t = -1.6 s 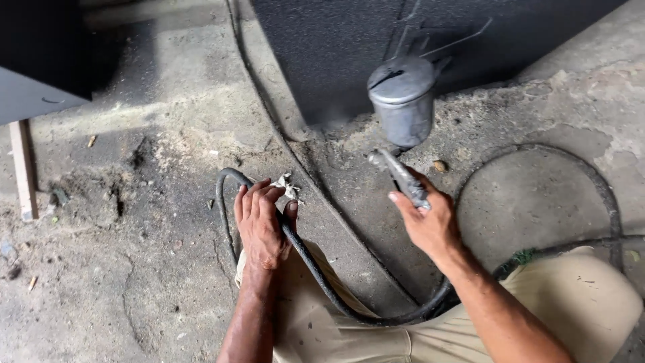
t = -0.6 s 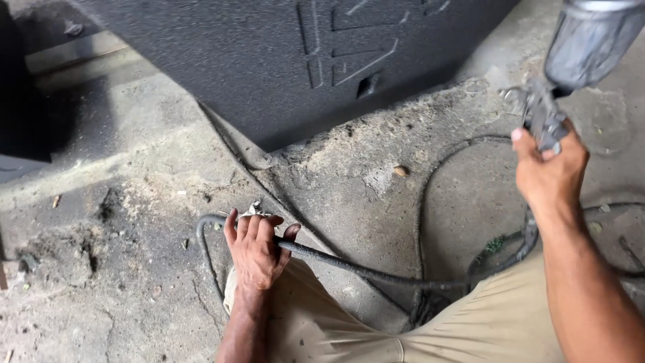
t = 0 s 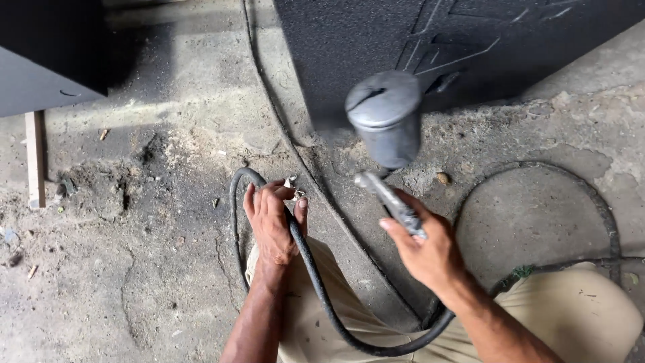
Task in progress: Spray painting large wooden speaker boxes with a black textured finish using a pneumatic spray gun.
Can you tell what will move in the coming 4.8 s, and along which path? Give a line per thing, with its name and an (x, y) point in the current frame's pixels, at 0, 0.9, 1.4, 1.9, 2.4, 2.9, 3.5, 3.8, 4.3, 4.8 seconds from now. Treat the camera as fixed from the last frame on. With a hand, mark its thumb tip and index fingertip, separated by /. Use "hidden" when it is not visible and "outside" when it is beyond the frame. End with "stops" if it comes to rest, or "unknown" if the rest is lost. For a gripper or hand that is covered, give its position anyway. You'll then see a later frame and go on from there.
metal spray gun with paint cup: (387, 171) (581, 154) outside (422, 171) (430, 166) outside (642, 164) (443, 179) (511, 173) outside
black air hose: (319, 286) (379, 284) (421, 273) (327, 283) (329, 294) (399, 286) (376, 288) (336, 291) (347, 300) (412, 291)
round metal paint cup lid: (383, 98) outside (542, 70) (439, 79) (444, 66) outside outside (469, 67) (574, 44) outside
left hand: (304, 200)/(293, 196) (342, 203)/(322, 193) (350, 206)/(330, 197) (313, 191)/(304, 188) (313, 192)/(304, 192) (344, 204)/(327, 203) (340, 202)/(323, 196) (326, 199)/(317, 196) (334, 209)/(323, 205) (354, 215)/(333, 209)
right hand: (385, 228)/(390, 197) (542, 200)/(555, 192) outside (418, 234)/(427, 197) (425, 231)/(435, 196) (612, 198)/(630, 193) (587, 216)/(598, 217) (436, 256)/(449, 203) (488, 245)/(504, 210) outside

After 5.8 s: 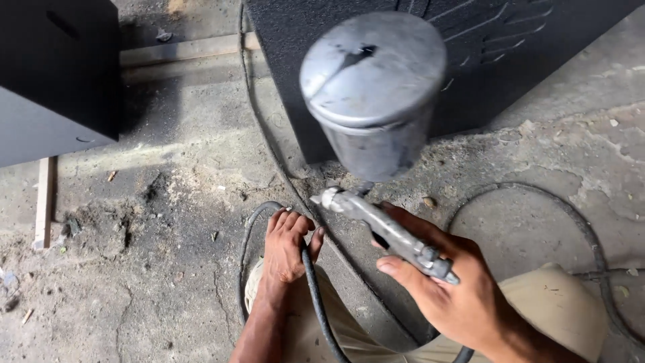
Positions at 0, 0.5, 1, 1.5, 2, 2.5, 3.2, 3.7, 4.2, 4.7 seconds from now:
metal spray gun with paint cup: (369, 194) (570, 172) outside (574, 177) (412, 185) outside outside (447, 137) outside outside
black air hose: (321, 313) (359, 309) (415, 294) (358, 302) (333, 300) (394, 311) (406, 329) outside outside outside
round metal paint cup lid: (373, 67) outside outside outside (438, 10) hidden hidden outside outside outside
left hand: (322, 229)/(311, 234) (335, 232)/(323, 232) (337, 244)/(329, 233) (330, 232)/(320, 227) (324, 229)/(316, 229) (328, 245)/(326, 233) (321, 258)/(308, 263) outside outside outside
right hand: (384, 269)/(385, 214) (544, 242)/(558, 250) outside (538, 244)/(554, 235) (428, 265)/(430, 206) outside/(630, 255) outside (431, 302)/(443, 219) (511, 140)/(513, 81) outside

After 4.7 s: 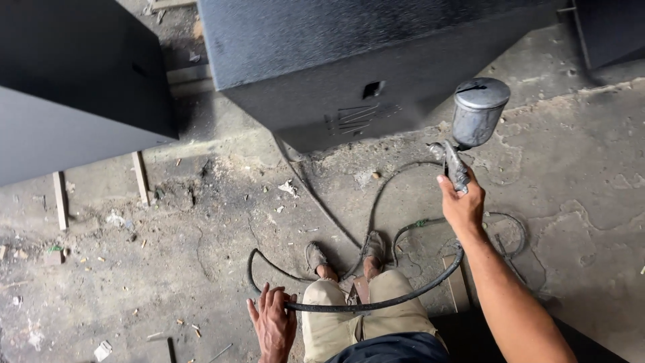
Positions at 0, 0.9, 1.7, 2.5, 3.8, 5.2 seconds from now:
metal spray gun with paint cup: (462, 147) (409, 160) (348, 162) (575, 128) (387, 155) (313, 175)
black air hose: (357, 308) (324, 320) (299, 331) (397, 303) (331, 329) (307, 331)
round metal paint cup lid: (482, 93) (421, 105) (349, 107) (638, 56) (392, 89) (300, 106)
left hand: (294, 300)/(289, 303) (266, 302)/(250, 310) (244, 311)/(232, 316) (332, 300)/(319, 297) (268, 308)/(255, 311) (232, 307)/(229, 313)
right hand: (441, 179)/(453, 168) (392, 193)/(401, 184) (341, 200)/(351, 185) (531, 153)/(554, 142) (379, 197)/(388, 189) (319, 221)/(327, 193)

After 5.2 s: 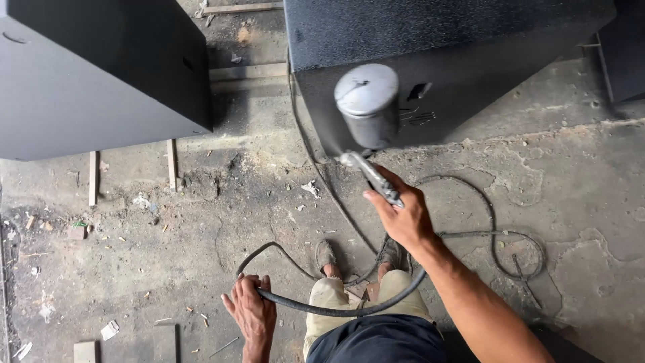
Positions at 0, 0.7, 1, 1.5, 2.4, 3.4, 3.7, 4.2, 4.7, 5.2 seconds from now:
metal spray gun with paint cup: (368, 153) (508, 138) (624, 131) (550, 134) (461, 139) (508, 134) (366, 146) (485, 131) outside (455, 129)
black air hose: (335, 312) (392, 308) (428, 298) (404, 300) (381, 304) (391, 301) (344, 299) (383, 300) (454, 293) (368, 298)
round metal paint cup lid: (366, 89) (540, 66) outside (612, 54) (480, 58) (560, 47) (358, 67) (523, 39) outside (486, 35)
left hand: (266, 279)/(261, 287) (327, 275)/(315, 282) (361, 277)/(343, 281) (333, 268)/(321, 276) (315, 272)/(302, 281) (319, 264)/(306, 272) (279, 275)/(268, 282) (319, 272)/(303, 279) (372, 278)/(358, 278) (300, 272)/(290, 278)
right hand: (370, 195)/(377, 172) (490, 180)/(503, 165) (581, 168)/(605, 153) (523, 177)/(536, 164) (450, 186)/(461, 165) (489, 184)/(504, 163) (374, 195)/(377, 167) (472, 181)/(487, 155) outside (445, 181)/(454, 158)

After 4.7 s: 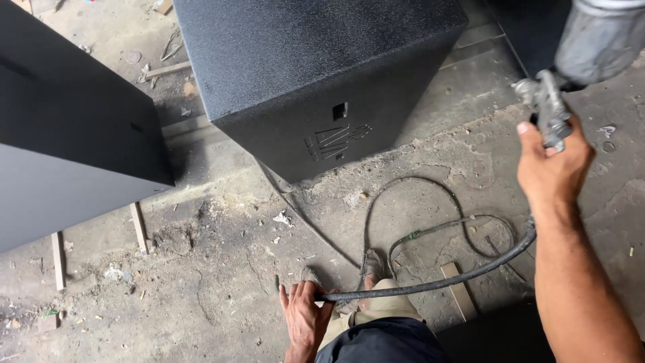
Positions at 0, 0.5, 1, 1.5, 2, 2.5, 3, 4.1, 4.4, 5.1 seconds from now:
metal spray gun with paint cup: (562, 85) (350, 142) (309, 145) (553, 86) (476, 127) (219, 256) (109, 316) (92, 192) (34, 204) outside
black air hose: (411, 289) (332, 317) (315, 321) (407, 291) (384, 307) outside outside (120, 339) (100, 328) outside
round metal paint cup lid: (611, 3) (347, 62) (289, 63) outside (509, 57) (197, 212) (59, 301) (81, 145) (43, 155) outside
left hand: (334, 294)/(321, 298) (268, 306)/(259, 315) (260, 317)/(250, 330) (330, 292)/(315, 301) (318, 304)/(305, 312) outside outside unknown
right hand: (522, 125)/(546, 109) (353, 190)/(359, 167) (321, 191)/(323, 158) (511, 127)/(530, 116) (456, 169)/(463, 161) (235, 291)/(231, 262) (137, 344)/(125, 318) (83, 227)/(101, 217) (19, 243)/(24, 237) outside

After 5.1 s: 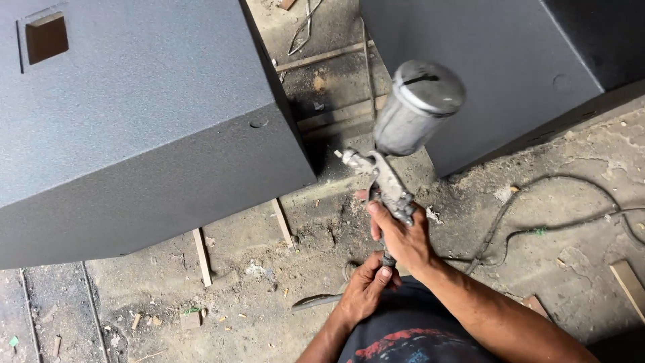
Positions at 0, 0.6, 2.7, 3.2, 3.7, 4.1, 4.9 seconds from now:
metal spray gun with paint cup: (387, 157) (427, 42) hidden hidden outside outside outside
black air hose: (319, 299) (341, 213) (336, 5) (306, 9) outside outside hidden
round metal paint cup lid: (429, 88) outside hidden hidden outside outside outside
left hand: (388, 270)/(395, 272) (416, 172)/(417, 160) (335, 6)/(335, 21) outside outside outside outside
right hand: (373, 206)/(360, 198) (409, 85)/(399, 98) unknown

